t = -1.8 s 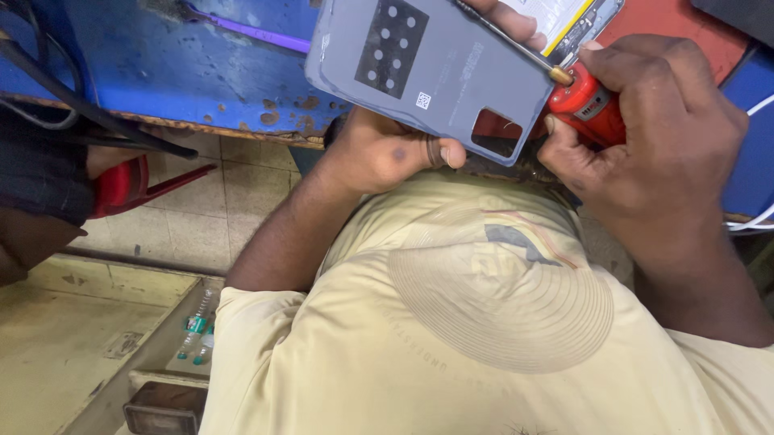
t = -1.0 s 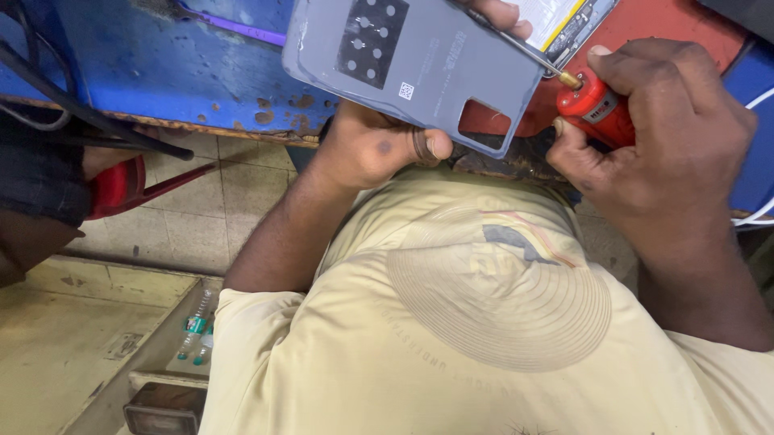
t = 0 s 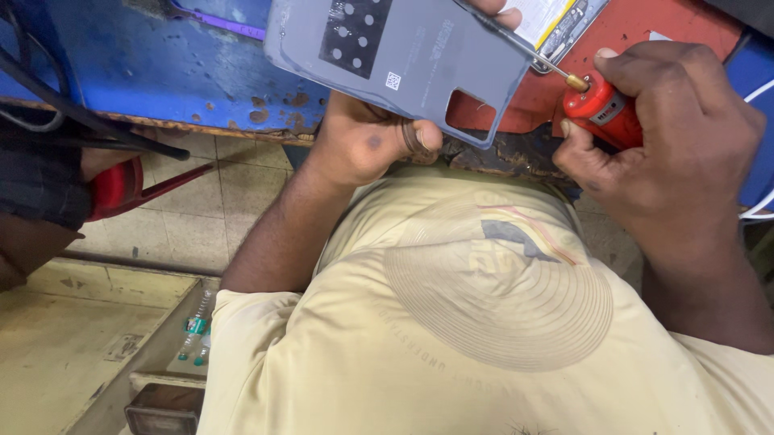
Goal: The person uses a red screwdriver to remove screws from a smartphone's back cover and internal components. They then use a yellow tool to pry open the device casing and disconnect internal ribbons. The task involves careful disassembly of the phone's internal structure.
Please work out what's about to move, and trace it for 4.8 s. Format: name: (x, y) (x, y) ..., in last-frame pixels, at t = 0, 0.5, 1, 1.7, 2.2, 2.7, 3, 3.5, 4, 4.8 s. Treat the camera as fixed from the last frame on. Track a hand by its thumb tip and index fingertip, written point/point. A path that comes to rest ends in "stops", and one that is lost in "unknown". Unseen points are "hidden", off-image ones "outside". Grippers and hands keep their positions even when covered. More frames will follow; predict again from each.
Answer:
gray phone back cover: hidden hidden hidden (381, 40) (372, 37) (376, 32) (372, 30) (370, 27) (374, 22) (390, 34)
red electric screwdriver tool: (600, 106) (590, 102) (582, 96) (592, 104) (639, 93) (584, 103) (590, 107) (597, 108) (599, 105) (559, 85)
right hand: (584, 124)/(619, 81) (576, 120)/(609, 76) (566, 119)/(599, 75) (579, 124)/(615, 78) (621, 125)/(659, 76) (566, 119)/(601, 72) (568, 127)/(605, 79) (575, 127)/(612, 80) (572, 126)/(611, 76) (535, 113)/(572, 59)

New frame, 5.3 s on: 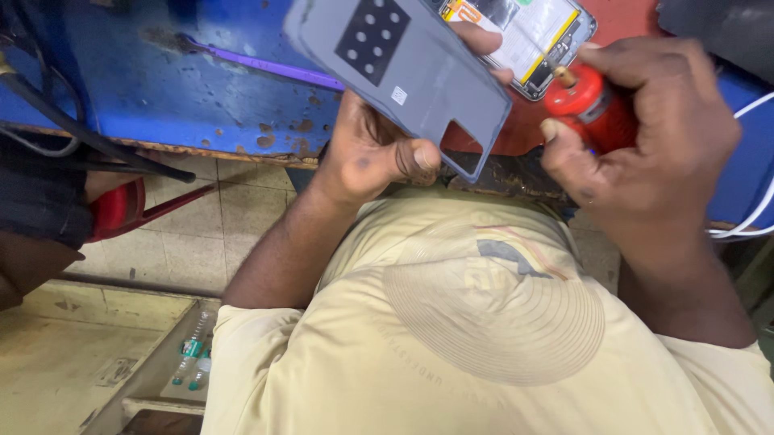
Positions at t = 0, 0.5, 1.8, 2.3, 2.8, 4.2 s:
gray phone back cover: (400, 70) (406, 76) (410, 58) (315, 13) outside outside
red electric screwdriver tool: (585, 104) (534, 106) (631, 80) outside (768, 127) (462, 262)
left hand: (433, 159)/(458, 33) (442, 166)/(450, 32) (398, 134)/(458, 29) outside outside (327, 207)/(304, 222)
right hand: (566, 126)/(606, 87) (512, 127)/(545, 78) (606, 115)/(646, 65) (730, 106)/outside (714, 141)/outside (465, 288)/(441, 235)

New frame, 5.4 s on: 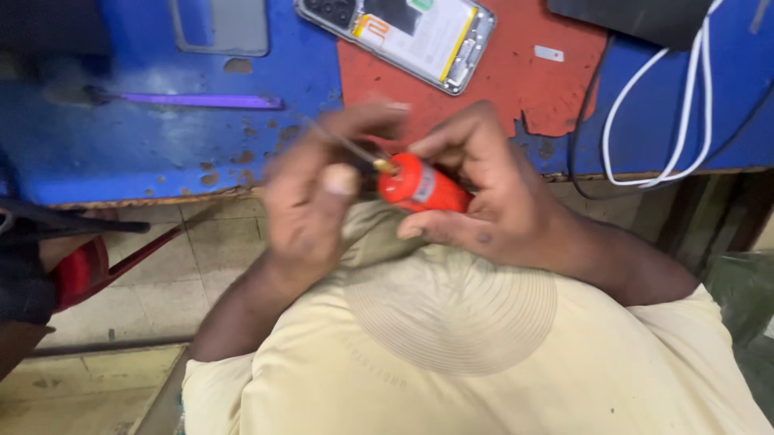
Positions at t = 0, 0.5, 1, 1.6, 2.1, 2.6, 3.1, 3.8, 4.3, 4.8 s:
red electric screwdriver tool: (418, 185) (376, 199) (373, 198) (353, 164) (342, 181) (345, 178) (355, 170) (354, 171) (351, 173) (434, 182)
small metal blade: (549, 53) (547, 65) (485, 83) (346, 110) (354, 95) (362, 79) (390, 53) hidden hidden (543, 39)
left hand: (338, 171)/(360, 117) (361, 128)/(395, 137) (369, 132)/(398, 143) (364, 152)/(363, 155) (353, 162)/(357, 168) (357, 156)/(353, 164) (365, 139)/(366, 151) (359, 157)/(363, 166) (340, 107)/(375, 109) (334, 117)/(371, 131)
right hand: (407, 232)/(421, 161) (563, 81)/(573, 70) (492, 94)/(508, 81) (356, 100)/(356, 104) (442, 63)/(439, 66) (388, 58)/(377, 72) (416, 42)/(405, 51) outside (489, 124)/(502, 67) (417, 219)/(410, 161)

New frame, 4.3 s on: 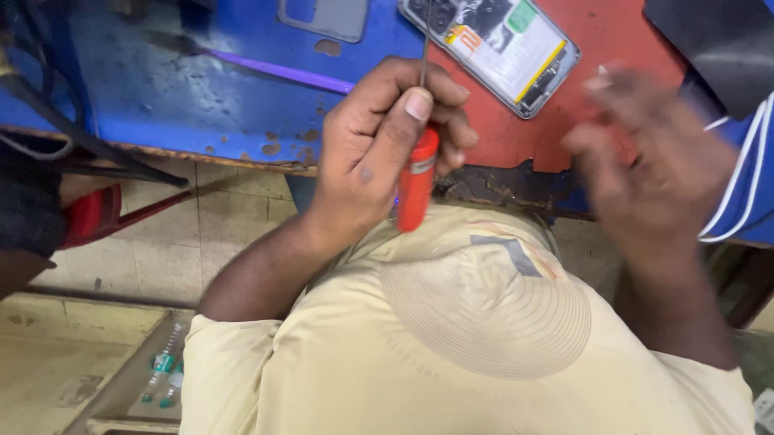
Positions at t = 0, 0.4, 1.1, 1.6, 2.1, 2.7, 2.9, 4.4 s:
red electric screwdriver tool: (420, 166) (496, 191) (523, 204) (592, 179) (626, 164) (566, 163) (557, 167) (567, 192)
opened smartphone: (491, 41) (491, 41) (491, 41) (491, 41) (505, 51) (530, 68) (532, 77) (532, 77)
left hand: (428, 100)/(457, 108) (429, 107)/(457, 128) outside/(331, 20) unknown
right hand: (554, 145)/(582, 94) (463, 223)/(465, 166) (498, 217)/(488, 190) (598, 184)/(557, 137) (632, 165)/(611, 117) (544, 180)/(571, 132) (539, 182)/(566, 133) (553, 204)/(579, 159)

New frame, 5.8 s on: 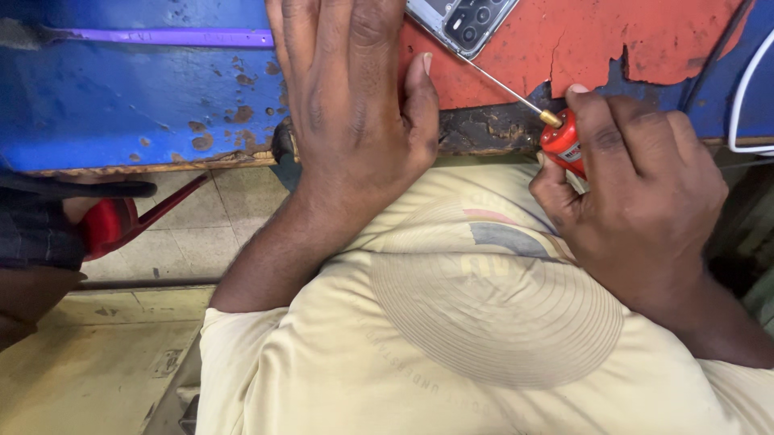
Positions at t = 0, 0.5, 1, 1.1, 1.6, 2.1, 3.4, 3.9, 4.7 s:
red electric screwdriver tool: (566, 144) (557, 135) (540, 129) (538, 127) (534, 120) (527, 115) (561, 83) (556, 88) (547, 94)
left hand: (401, 79)/outside (380, 84)/outside (366, 84)/outside (367, 79)/outside (362, 77)/outside (424, 109)/(441, 33) (461, 92)/outside (454, 94)/(429, 5) (448, 97)/(424, 10)
right hand: (551, 160)/(580, 92) (543, 156)/(569, 81) (530, 156)/(551, 70) (528, 154)/(549, 65) (518, 146)/(543, 60) (518, 142)/(529, 56) (575, 119)/(585, 48) (570, 121)/(577, 47) (549, 115)/(558, 38)

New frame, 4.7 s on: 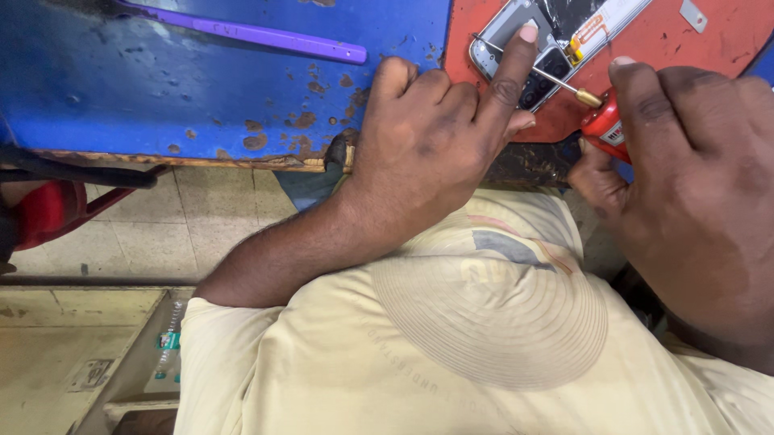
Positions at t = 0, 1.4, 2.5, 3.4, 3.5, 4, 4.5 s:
red electric screwdriver tool: (608, 126) (683, 61) (653, 90) (629, 106) (638, 101) (683, 58) (772, 8)
left hand: (516, 116)/(521, 36) (551, 131)/outside (528, 124)/(555, 21) (528, 128)/(556, 16) (530, 124)/(556, 13) (536, 129)/(555, 14) (530, 130)/(544, 23)
right hand: (603, 145)/(632, 80) (679, 122)/(720, 47) (657, 118)/(684, 58) (616, 127)/(649, 60) (624, 124)/(660, 57) (675, 105)/(713, 33) (762, 53)/outside

